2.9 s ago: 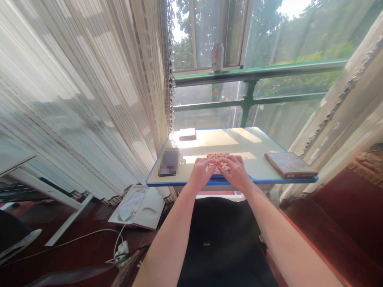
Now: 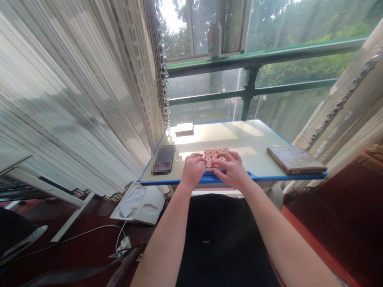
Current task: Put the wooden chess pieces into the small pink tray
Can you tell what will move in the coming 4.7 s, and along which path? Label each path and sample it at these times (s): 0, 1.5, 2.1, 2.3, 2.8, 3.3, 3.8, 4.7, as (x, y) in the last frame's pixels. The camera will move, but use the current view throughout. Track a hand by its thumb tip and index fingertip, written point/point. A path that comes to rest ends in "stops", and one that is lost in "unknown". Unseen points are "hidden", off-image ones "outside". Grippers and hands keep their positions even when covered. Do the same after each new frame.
left hand: (201, 162)/(208, 163) (210, 166)/(216, 163) (207, 164)/(213, 161) (203, 163)/(210, 160) (210, 164)/(216, 165) (202, 160)/(208, 157) (199, 162)/(204, 156) (204, 150)/(208, 151)
right hand: (214, 169)/(212, 166) (224, 164)/(218, 164) (223, 165)/(219, 166) (222, 166)/(219, 167) (222, 166)/(219, 167) (220, 163)/(217, 161) (217, 150)/(214, 153) (218, 148)/(215, 151)

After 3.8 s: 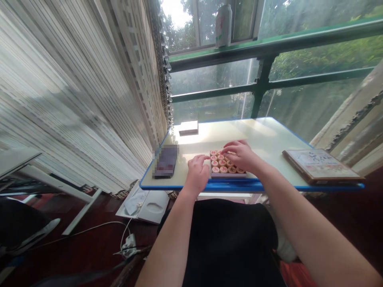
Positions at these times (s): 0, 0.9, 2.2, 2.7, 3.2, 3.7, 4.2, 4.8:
left hand: (205, 165)/(209, 158) (210, 152)/(214, 153) (209, 153)/(214, 157) (206, 151)/(213, 153) (204, 151)/(212, 149) (211, 146)/(213, 142) (225, 152)/(227, 147) (226, 153)/(228, 152)
right hand: (225, 153)/(221, 155) (226, 150)/(222, 153) (221, 155)/(217, 158) (219, 152)/(215, 153) (222, 147)/(217, 149) (231, 137)/(226, 141) (235, 146)/(229, 147) (232, 151)/(227, 153)

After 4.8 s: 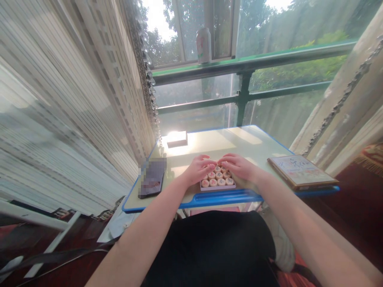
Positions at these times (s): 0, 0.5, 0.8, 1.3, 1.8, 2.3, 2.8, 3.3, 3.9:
left hand: (214, 166)/(217, 164) (213, 164)/(216, 162) (210, 158)/(216, 160) (219, 157)/(223, 163) (218, 157)/(222, 163) (220, 161)/(223, 166) (221, 161)/(224, 170) (220, 161)/(225, 168) (223, 170)/(228, 175)
right hand: (221, 163)/(217, 165) (224, 162)/(220, 162) (226, 161)/(222, 161) (226, 160)/(222, 163) (226, 160)/(223, 162) (226, 160)/(224, 162) (230, 162)/(226, 165) (230, 164)/(226, 167) (234, 170)/(229, 172)

